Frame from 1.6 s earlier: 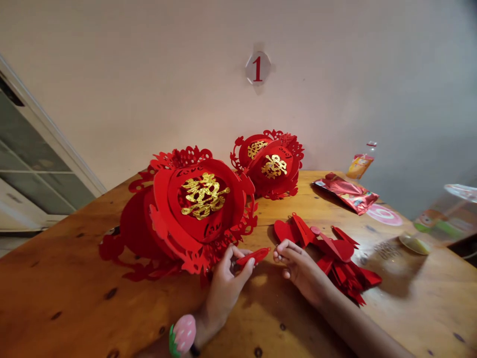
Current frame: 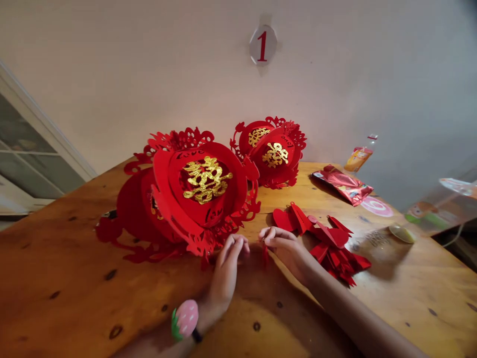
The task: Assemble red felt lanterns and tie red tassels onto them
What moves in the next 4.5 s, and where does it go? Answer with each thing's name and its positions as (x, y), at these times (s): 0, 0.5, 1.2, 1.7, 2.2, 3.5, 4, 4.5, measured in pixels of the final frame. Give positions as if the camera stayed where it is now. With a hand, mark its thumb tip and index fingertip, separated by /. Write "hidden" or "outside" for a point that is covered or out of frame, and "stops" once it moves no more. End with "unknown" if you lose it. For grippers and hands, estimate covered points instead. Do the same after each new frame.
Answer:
red felt tassel: (265, 255) (255, 251) (249, 247) (249, 248) (251, 248) (249, 246) (247, 250) (249, 251)
left hand: (244, 240)/(246, 246) (241, 225)/(244, 230) (242, 227)/(245, 226) (242, 228)/(247, 226) (241, 228)/(245, 229) (246, 231)/(245, 228) (244, 231)/(246, 226) (244, 233)/(246, 231)
right hand: (268, 243)/(273, 244) (251, 234)/(255, 235) (246, 233)/(250, 234) (246, 232)/(249, 232) (248, 233)/(249, 234) (251, 233)/(252, 234) (247, 235)/(247, 230) (250, 239)/(243, 233)

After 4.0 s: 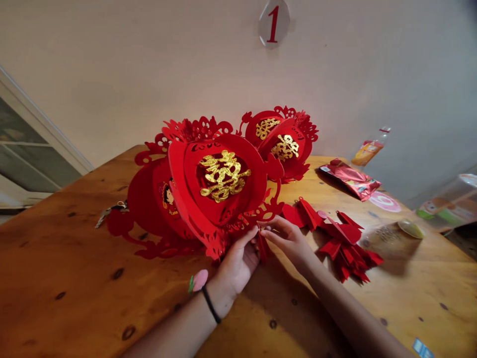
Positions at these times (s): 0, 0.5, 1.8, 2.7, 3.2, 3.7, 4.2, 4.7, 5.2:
red felt lantern with gold characters: (203, 189) (206, 189) (208, 188) (208, 190) (206, 190) (207, 191) (206, 191) (219, 191) (220, 196)
red felt tassel: (262, 248) (264, 249) (262, 250) (262, 249) (261, 250) (261, 248) (263, 249) (197, 271) (191, 254)
left hand: (258, 228)/(260, 223) (257, 230)/(259, 228) (258, 230)/(258, 227) (257, 230)/(259, 224) (258, 230)/(260, 224) (255, 228)/(258, 224) (245, 227)/(246, 231) (215, 256)/(218, 248) unknown
right hand: (262, 233)/(261, 227) (264, 236)/(257, 230) (263, 235)/(260, 230) (263, 233)/(260, 232) (261, 233)/(262, 233) (262, 234)/(263, 233) (276, 216)/(272, 206) (295, 227)/(281, 199) (299, 223)/(289, 218)

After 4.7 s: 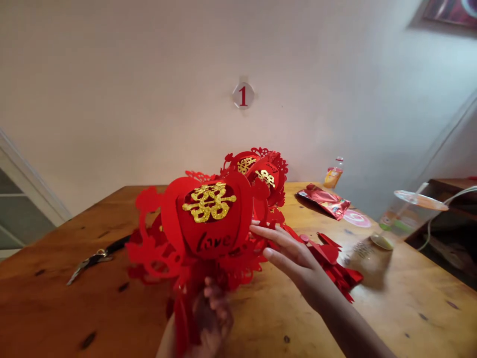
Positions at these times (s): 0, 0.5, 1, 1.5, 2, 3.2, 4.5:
red felt tassel: (183, 318) (173, 297) stops
red felt tassel: hidden hidden hidden hidden hidden (316, 259) (236, 311)
right hand: (264, 252)/(253, 229) (269, 248)/(261, 245) (387, 236)/(385, 234) (365, 253)/(364, 255) (361, 254)/(365, 255) (381, 250)/(374, 247) (255, 307)/(257, 306)

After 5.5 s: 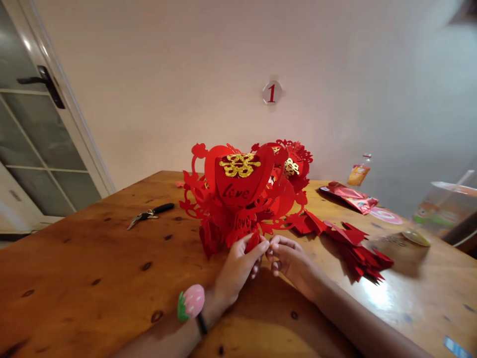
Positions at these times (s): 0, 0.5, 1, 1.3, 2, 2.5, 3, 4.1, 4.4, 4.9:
red felt lantern with gold characters: (240, 189) (240, 189) (240, 189) (240, 189) (240, 189) (240, 189) (240, 189) (249, 195) stops
red felt tassel: (253, 242) (253, 246) (254, 248) (256, 249) (254, 247) (267, 260) (270, 264) (289, 259) (286, 256) (283, 250)
left hand: (268, 241)/(266, 247) (273, 245)/(270, 252) (275, 250)/(270, 252) (270, 251)/(270, 250) (271, 246)/(268, 248) (282, 263)/(278, 261) (287, 271)/(281, 269) (275, 224)/(274, 218) (278, 228)/(274, 222) (280, 232)/(272, 220)
right hand: (272, 246)/(272, 251) (275, 250)/(274, 249) (276, 249)/(273, 247) (275, 254)/(273, 252) (273, 250)/(270, 253) (281, 252)/(281, 259) (283, 250)/(286, 259) (291, 231)/(293, 232) (290, 231)/(292, 234) (290, 230)/(290, 230)

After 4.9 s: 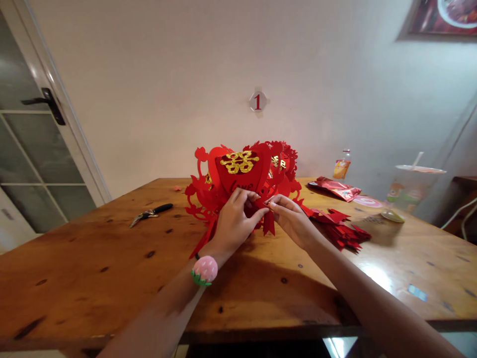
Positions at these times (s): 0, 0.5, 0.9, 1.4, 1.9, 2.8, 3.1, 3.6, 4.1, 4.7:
red felt tassel: (268, 223) (268, 223) (265, 225) (261, 223) (255, 216) (253, 216) (254, 215) (257, 215) (260, 218) (259, 220)
left hand: (265, 209)/(258, 200) (264, 209)/(261, 203) (269, 213)/(261, 207) (270, 219)/(262, 208) (263, 213)/(265, 209) (263, 211)/(263, 209) (262, 212)/(262, 210) (264, 214)/(265, 208) (264, 205)/(263, 205) (263, 206)/(263, 207)

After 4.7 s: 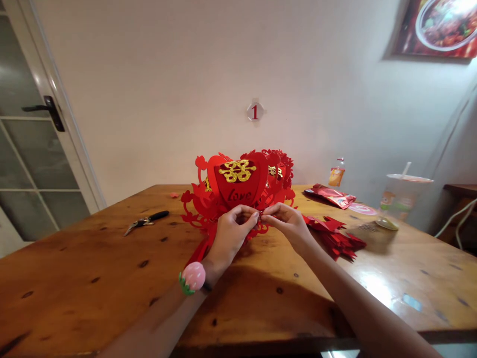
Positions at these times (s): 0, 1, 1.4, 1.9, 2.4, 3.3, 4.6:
red felt tassel: (255, 229) (248, 222) (249, 223) (248, 223) (248, 223) (248, 223) (251, 230)

